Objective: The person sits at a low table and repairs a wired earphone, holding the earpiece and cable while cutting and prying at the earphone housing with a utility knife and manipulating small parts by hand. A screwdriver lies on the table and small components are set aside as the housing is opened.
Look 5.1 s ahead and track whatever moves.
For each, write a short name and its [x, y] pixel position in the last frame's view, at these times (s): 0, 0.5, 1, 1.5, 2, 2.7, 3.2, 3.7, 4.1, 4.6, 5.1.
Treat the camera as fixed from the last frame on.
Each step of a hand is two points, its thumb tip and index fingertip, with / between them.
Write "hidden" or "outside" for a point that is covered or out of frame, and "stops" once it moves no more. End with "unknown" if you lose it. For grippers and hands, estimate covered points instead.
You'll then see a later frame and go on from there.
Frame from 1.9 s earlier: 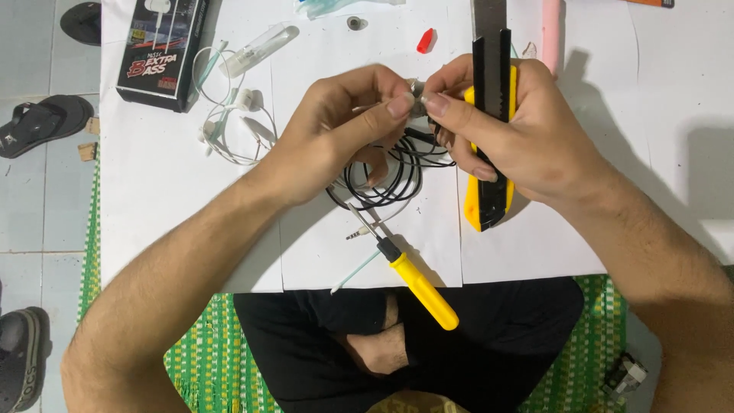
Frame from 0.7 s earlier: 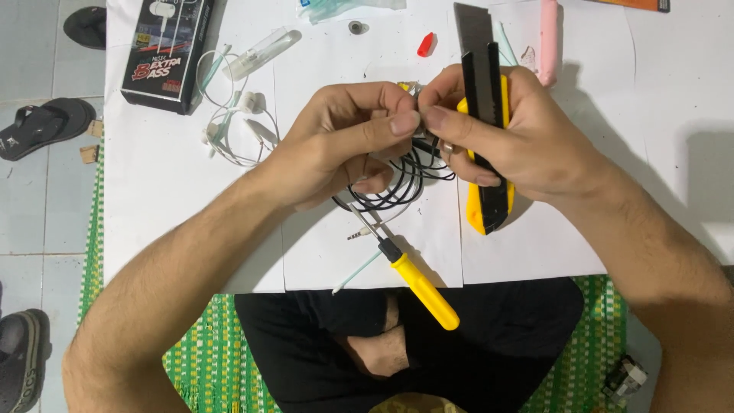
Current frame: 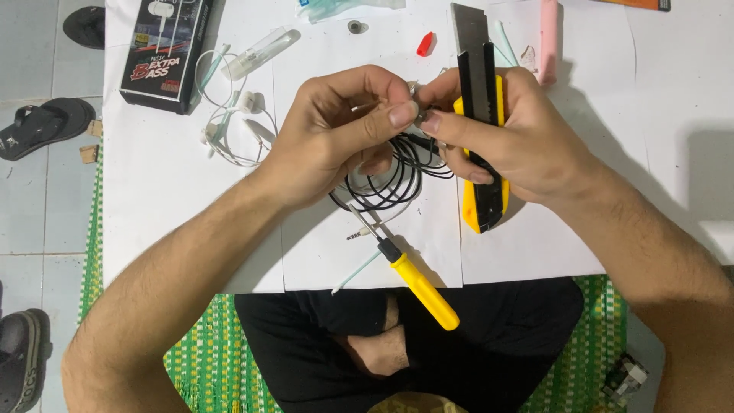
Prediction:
yellow and black utility knife: [481, 118] [483, 118] [482, 116] [482, 120] [498, 109] [499, 101] [493, 104] [495, 105] [496, 103] [500, 100] [505, 101]
left hand: [403, 119]/[408, 120] [404, 123]/[410, 125] [401, 120]/[408, 129] [408, 121]/[408, 127] [395, 105]/[402, 111] [397, 102]/[402, 105] [401, 109]/[406, 112] [404, 118]/[406, 115] [406, 121]/[409, 116] [411, 120]/[416, 117] [401, 110]/[410, 106]
right hand: [435, 130]/[423, 107] [430, 132]/[423, 116] [431, 132]/[424, 116] [431, 132]/[423, 118] [442, 121]/[431, 88] [440, 118]/[426, 97] [438, 123]/[434, 106] [436, 130]/[447, 112] [436, 133]/[448, 119] [435, 125]/[448, 119] [446, 112]/[443, 103]

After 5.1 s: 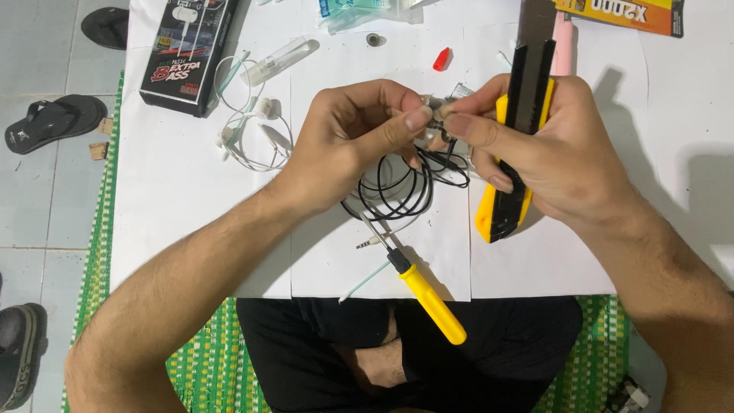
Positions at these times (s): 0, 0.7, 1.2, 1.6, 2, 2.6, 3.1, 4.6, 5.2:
gray silicone ear tip: hidden hidden hidden hidden [436, 111] [440, 115] [439, 114] [449, 118] [451, 33]
left hand: [419, 125]/[428, 122] [419, 122]/[430, 121] [421, 128]/[429, 119] [423, 138]/[431, 129] [418, 116]/[429, 109] [425, 128]/[428, 122] [424, 125]/[431, 124] [411, 122]/[420, 82] [435, 118]/[451, 100]
right hand: [462, 129]/[459, 120] [467, 118]/[453, 107] [464, 122]/[455, 112] [453, 135]/[461, 124] [472, 114]/[462, 102] [462, 122]/[453, 110] [461, 128]/[459, 111] [473, 112]/[460, 101] [470, 112]/[461, 112]

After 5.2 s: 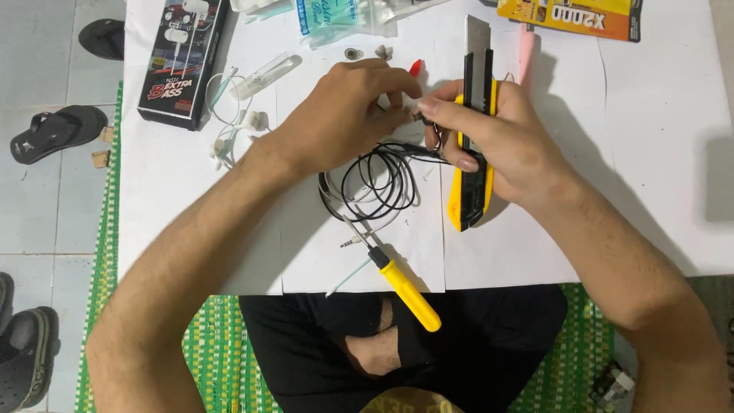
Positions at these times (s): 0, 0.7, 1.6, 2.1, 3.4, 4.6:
yellow and black utility knife: [476, 124] [473, 130] [467, 136] [466, 136] [469, 135] [464, 144]
black wired earphones: [397, 158] [390, 161] [393, 166] [396, 167] [395, 166] [391, 173]
left hand: [404, 116]/[416, 99] [372, 120]/[375, 91] [388, 135]/[395, 128] [392, 143]/[393, 133] [388, 135]/[389, 126] [386, 147]/[391, 136]
right hand: [431, 109]/[425, 109] [428, 133]/[416, 118] [425, 146]/[418, 130] [423, 141]/[418, 130] [423, 141]/[422, 132] [422, 155]/[409, 137]

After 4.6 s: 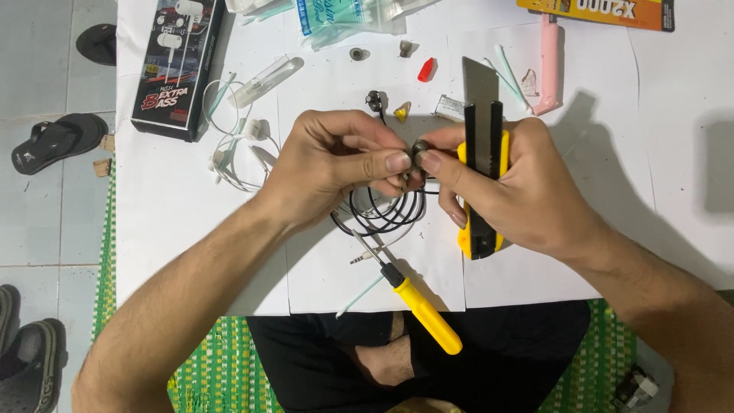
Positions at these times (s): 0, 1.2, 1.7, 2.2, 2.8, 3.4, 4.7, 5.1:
yellow and black utility knife: [483, 159] [497, 139] [492, 142] [496, 140] [492, 148] [491, 144] [484, 150] [487, 149]
left hand: [395, 164]/[400, 152] [394, 148]/[405, 127] [388, 141]/[404, 130] [395, 164]/[405, 123] [396, 167]/[405, 150] [400, 167]/[405, 131] [387, 161]/[401, 154] [390, 158]/[403, 144]
right hand: [436, 173]/[420, 151] [442, 144]/[440, 135] [437, 149]/[439, 138] [440, 148]/[441, 137] [439, 157]/[433, 147] [438, 151]/[433, 140] [431, 160]/[432, 158] [435, 151]/[428, 148]

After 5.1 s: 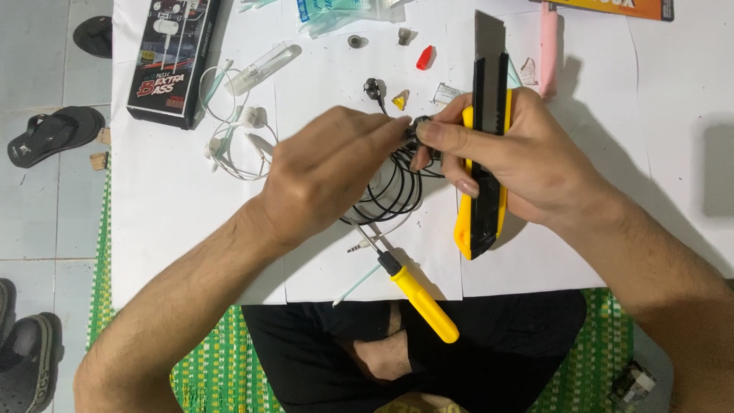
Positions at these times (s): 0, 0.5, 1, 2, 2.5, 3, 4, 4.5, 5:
yellow and black utility knife: [486, 134] [489, 125] [484, 122] [462, 160] [459, 163] [457, 170] [460, 176] [463, 177] [463, 181]
left hand: [389, 144]/[402, 129] [403, 134]/[402, 158] [380, 95]/[379, 123] [395, 109]/[400, 123] [397, 105]/[400, 124] [404, 111]/[407, 126] [410, 114]/[410, 118] [412, 116]/[412, 118] [412, 119]/[414, 122]
right hand: [434, 137]/[427, 134] [430, 136]/[418, 122] [440, 116]/[426, 106] [420, 160]/[435, 195] [419, 157]/[436, 197] [424, 160]/[443, 201] [421, 165]/[451, 210] stops

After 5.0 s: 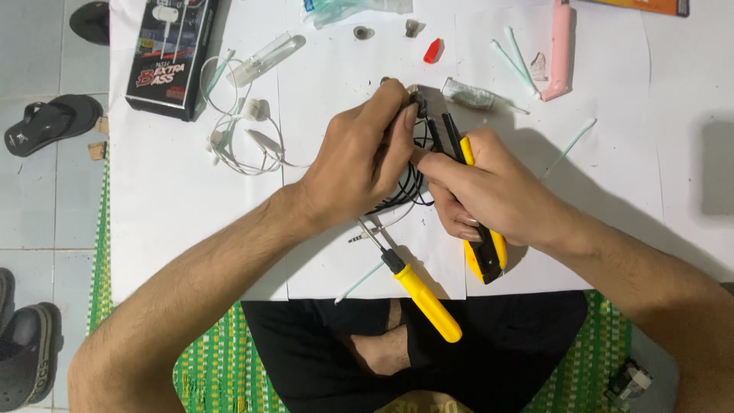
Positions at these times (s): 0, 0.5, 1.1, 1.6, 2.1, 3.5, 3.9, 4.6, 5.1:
yellow and black utility knife: [463, 181] [460, 178] [461, 185] [465, 187] [459, 177] [493, 149] [476, 139] [475, 140] [469, 166]
black wired earphones: [413, 172] [410, 173] [406, 175] [409, 180] [410, 178] [399, 155] [405, 162] [404, 164] [396, 156]
left hand: [412, 119]/[414, 121] [414, 115]/[414, 121] [410, 112]/[409, 119] [414, 131]/[410, 130] [414, 110]/[418, 121] [393, 102]/[400, 109] [407, 120]/[413, 99] [401, 124]/[409, 116] [386, 101]/[391, 112]
right hand: [421, 166]/[453, 210] [423, 161]/[449, 199] [418, 162]/[448, 201] [422, 167]/[456, 206] [421, 156]/[448, 201] [445, 131]/[457, 157] [421, 145]/[432, 139] [425, 150]/[428, 137] [420, 157]/[433, 188]

